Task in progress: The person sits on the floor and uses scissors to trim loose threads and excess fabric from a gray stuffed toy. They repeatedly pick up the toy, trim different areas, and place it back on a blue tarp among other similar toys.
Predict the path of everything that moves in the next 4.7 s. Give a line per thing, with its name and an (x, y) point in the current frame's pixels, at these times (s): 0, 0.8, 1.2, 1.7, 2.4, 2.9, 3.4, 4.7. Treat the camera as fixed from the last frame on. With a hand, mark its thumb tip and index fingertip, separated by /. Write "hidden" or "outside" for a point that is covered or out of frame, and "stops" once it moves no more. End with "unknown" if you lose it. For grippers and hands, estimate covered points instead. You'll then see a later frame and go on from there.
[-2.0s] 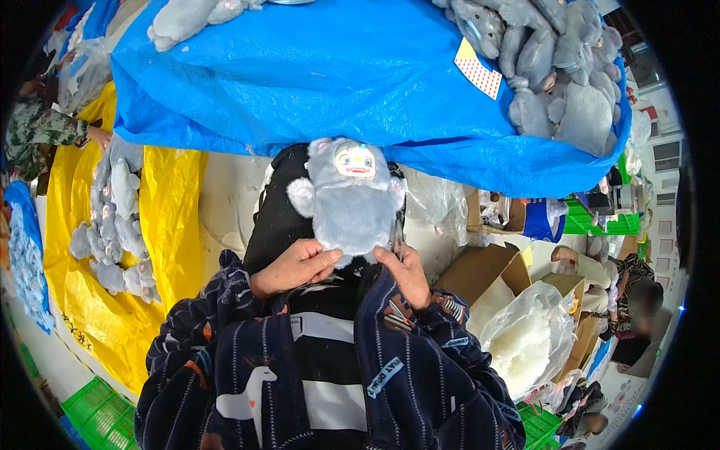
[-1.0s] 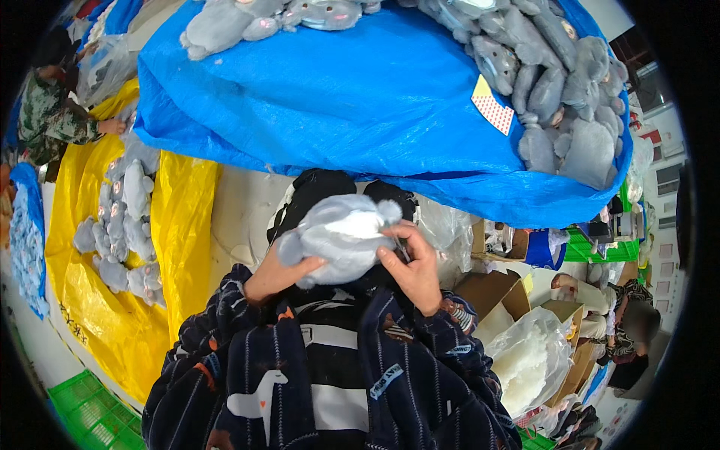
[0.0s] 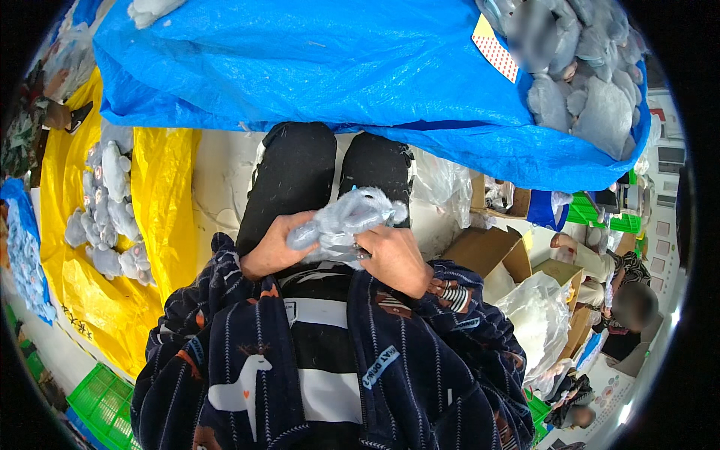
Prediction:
gray stuffed bear toy: (347, 225) (366, 217) (353, 224) (362, 223) (360, 223) (338, 238) (348, 247) (335, 238)
small metal scissors: (360, 250) (395, 250) (394, 240) (438, 216) (351, 273) (417, 217) (424, 232) (391, 192)
left hand: (319, 244)/(326, 222) (342, 246)/(352, 229) (325, 242)/(321, 228) (337, 230)/(337, 183) (339, 250)/(334, 219) (310, 254)/(293, 235) (326, 261)/(333, 218) (318, 258)/(325, 210)
right hand: (365, 258)/(358, 242) (382, 246)/(387, 230) (388, 240)/(389, 223) (411, 227)/(413, 222) (357, 272)/(348, 248) (395, 228)/(388, 223) (400, 238)/(405, 238) (371, 208)/(367, 203)

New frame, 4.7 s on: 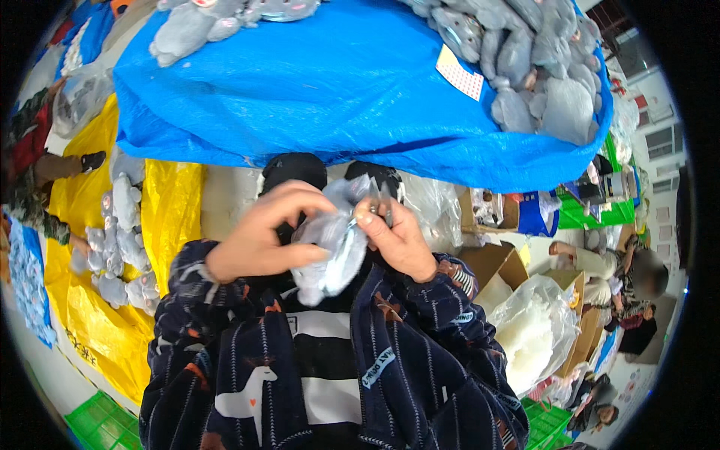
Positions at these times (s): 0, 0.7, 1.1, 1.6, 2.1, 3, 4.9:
gray stuffed bear toy: (335, 242) (353, 229) (356, 244) (348, 240) (345, 240) (347, 227) hidden
gray stuffed bear toy: (567, 109) (567, 109) (567, 109) (567, 109) (567, 109) (567, 109) (347, 224)
small metal scissors: (380, 202) (375, 249) (391, 265) (382, 224) (378, 276) (366, 239) (363, 266)
left hand: (321, 255)/(326, 217) (356, 244)/(345, 248) (370, 245)/(382, 237) (346, 222)/(352, 216) (348, 215)/(347, 204) (344, 204)/(343, 200) (330, 242)/(329, 209)
right hand: (364, 216)/(361, 215) (373, 254)/(370, 239) (383, 265)/(379, 248) (362, 223)/(365, 218) (366, 272)/(364, 263) (366, 238)/(363, 225) (362, 256)/(350, 237)

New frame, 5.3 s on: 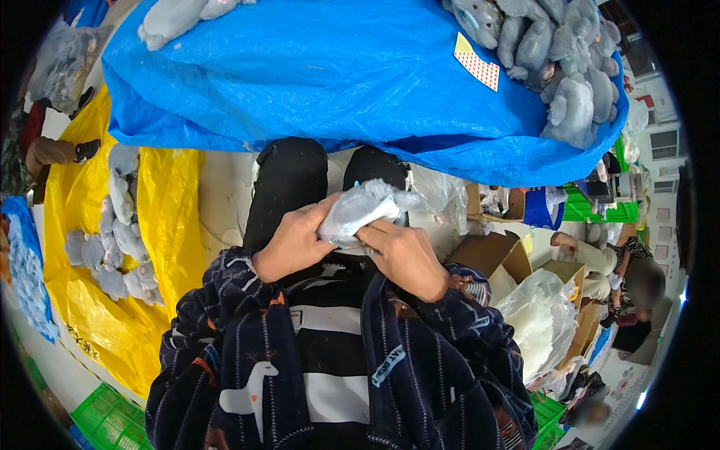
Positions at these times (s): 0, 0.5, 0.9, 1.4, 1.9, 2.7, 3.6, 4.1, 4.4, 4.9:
gray stuffed bear toy: (362, 214) (362, 206) (357, 206) (348, 221) (353, 218) (353, 234) (351, 240) (353, 244) (355, 238) (354, 233)
small metal scissors: (369, 250) (361, 243) (395, 224) (397, 244) (386, 240) (382, 209) (356, 197) (374, 203) (365, 291) (383, 257)
left hand: (339, 235)/(345, 193) (335, 233)/(346, 187) (326, 229)/(333, 190) (324, 238)/(328, 210) (325, 240)/(331, 208) (339, 233)/(335, 198) (341, 227)/(331, 224) (345, 224)/(336, 222) (347, 208)/(339, 209) (343, 208)/(335, 209)
right hand: (369, 248)/(361, 234) (364, 242)/(359, 224) (392, 232)/(388, 211) (391, 243)/(385, 227) (391, 245)/(384, 226) (366, 211)/(362, 197) (348, 208)/(349, 206) (359, 220)/(369, 217) (368, 290)/(368, 282) (377, 256)/(376, 246)

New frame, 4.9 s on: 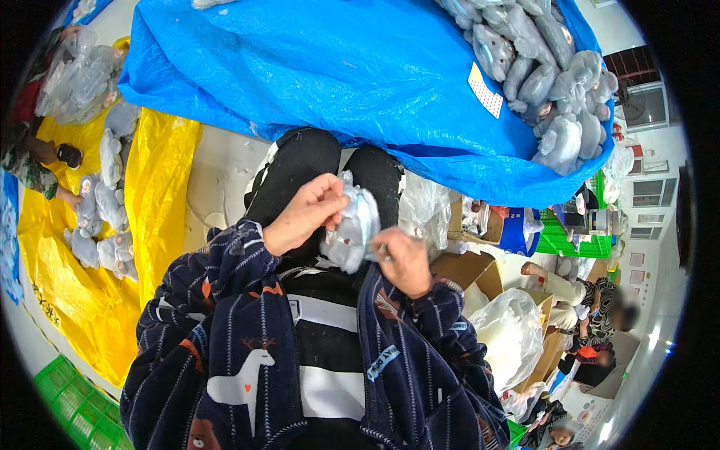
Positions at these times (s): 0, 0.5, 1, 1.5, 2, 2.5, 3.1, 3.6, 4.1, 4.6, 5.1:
gray stuffed bear toy: (351, 227) (371, 192) (352, 214) (347, 208) (350, 210) (346, 211) (341, 212) (344, 210) (346, 206) (346, 207) (337, 201)
small metal scissors: (379, 252) (399, 222) (427, 187) (393, 207) (391, 208) (393, 205) (380, 200) (399, 201) (409, 180) (421, 189) (339, 201)
left hand: (350, 198)/(342, 198) (339, 158)/(342, 151) (337, 179)/(344, 172) (322, 159)/(335, 162) (329, 162)/(342, 166) (331, 165)/(342, 169) (343, 167)/(349, 172) (332, 162)/(343, 166) (340, 163)/(347, 170) (316, 202)/(319, 195) (309, 209)/(319, 200)
right hand: (373, 251)/(374, 240) (387, 214)/(398, 198) (405, 191)/(398, 190) (389, 219)/(401, 190) (389, 219)/(400, 192) (379, 207)/(389, 190) (369, 199)/(380, 188) (394, 207)/(396, 186) (396, 189)/(393, 177) (408, 189)/(408, 182) (338, 214)/(343, 186)

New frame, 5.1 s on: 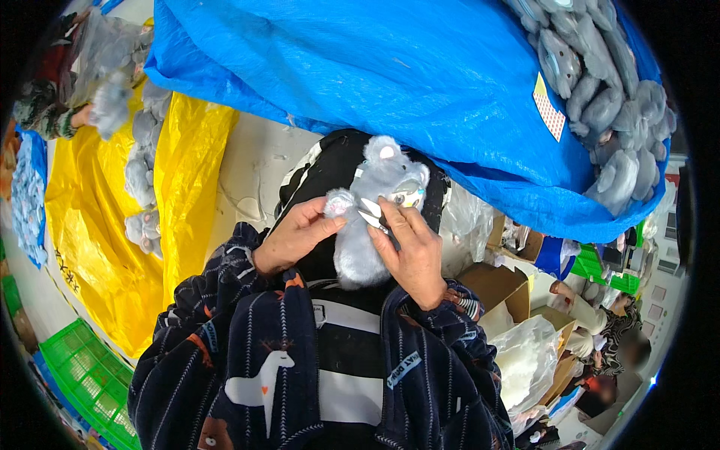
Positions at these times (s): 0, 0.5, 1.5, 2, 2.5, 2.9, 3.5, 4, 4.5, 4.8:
small metal scissors: (376, 218) (374, 222) (370, 219) (361, 216) (357, 210) (351, 210) (351, 213) (432, 178) (427, 198) (389, 210)
left hand: (342, 222)/(354, 212) (344, 225)/(354, 213) (348, 223)/(361, 215) (349, 223)/(362, 217) (350, 222)/(360, 223) (349, 227)/(358, 225) (349, 225)/(357, 226) (353, 227)/(359, 229) (344, 215)/(353, 221) (345, 217)/(354, 217)
right hand: (373, 232)/(381, 203) (374, 233)/(382, 204) (370, 229)/(376, 199) (366, 229)/(370, 200) (373, 223)/(368, 194) (373, 225)/(361, 196) (372, 228)/(363, 199) (393, 197)/(397, 163) (393, 191)/(399, 190) (373, 210)/(375, 188)

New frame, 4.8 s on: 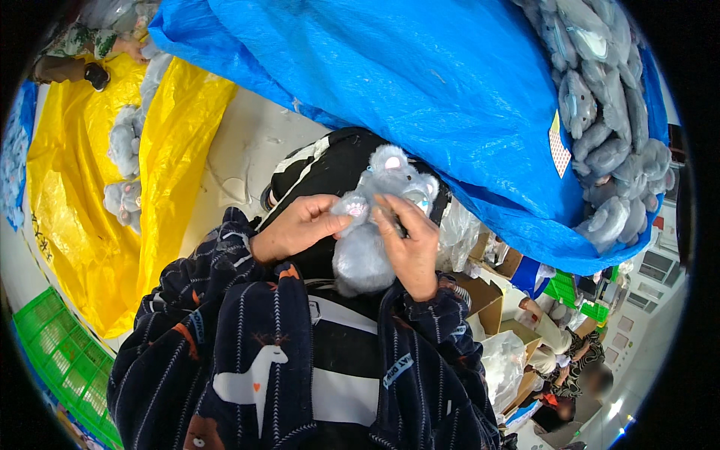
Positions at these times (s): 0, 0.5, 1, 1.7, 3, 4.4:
gray stuffed bear toy: (375, 223) (373, 221) (376, 222) (380, 218) (388, 200) hidden
gray stuffed bear toy: (605, 224) (605, 224) (605, 224) (605, 224) (605, 224) (374, 215)
small metal scissors: (394, 219) (397, 226) (462, 262) (458, 251) (418, 254) (453, 241)
left hand: (347, 219)/(355, 220) (340, 218)/(343, 216) (328, 222)/(335, 199) (366, 241)/(377, 220) (353, 256)/(344, 270) (362, 229)/(372, 209)
right hand: (377, 217)/(383, 196) (368, 222)/(371, 214) (446, 247)/(449, 240) (442, 246)/(442, 239) (392, 268)/(384, 259) (430, 247)/(435, 235)

